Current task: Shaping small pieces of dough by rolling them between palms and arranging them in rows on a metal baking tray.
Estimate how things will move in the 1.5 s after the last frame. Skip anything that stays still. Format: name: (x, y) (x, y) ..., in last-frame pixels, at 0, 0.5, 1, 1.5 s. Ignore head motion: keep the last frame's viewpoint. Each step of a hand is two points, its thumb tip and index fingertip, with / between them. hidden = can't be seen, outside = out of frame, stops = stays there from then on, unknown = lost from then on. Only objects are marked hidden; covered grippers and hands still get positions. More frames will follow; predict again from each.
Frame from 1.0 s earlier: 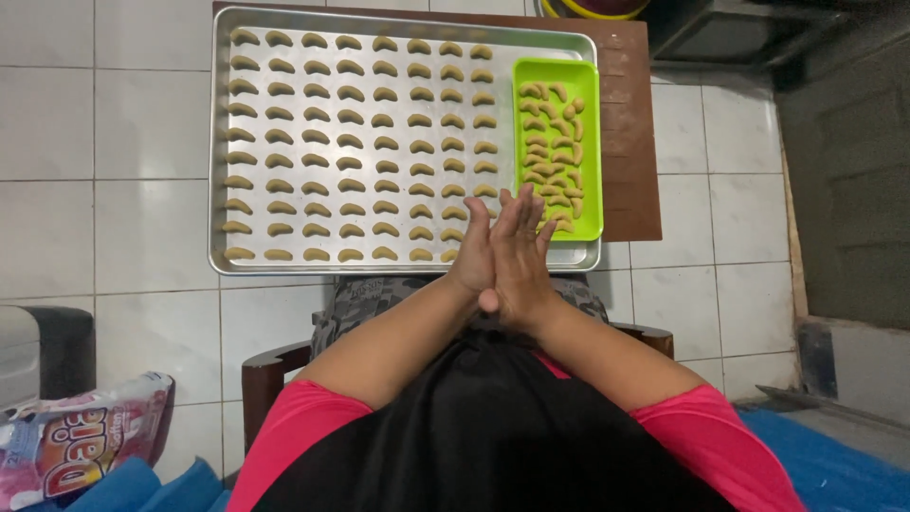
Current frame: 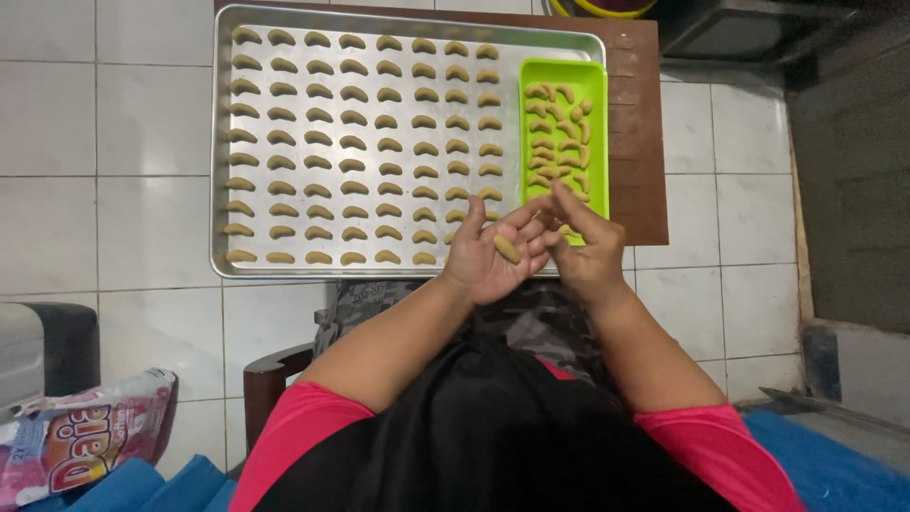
small rolled dough piece: (506, 249) (516, 249) (559, 171) (586, 120)
left hand: (467, 194)/(548, 201) (493, 188)/(520, 183) (506, 196)/(524, 184) (480, 180)/(488, 177)
right hand: (543, 246)/(555, 188) (512, 258)/(511, 237) (507, 235)/(506, 227) (570, 116)/(578, 103)

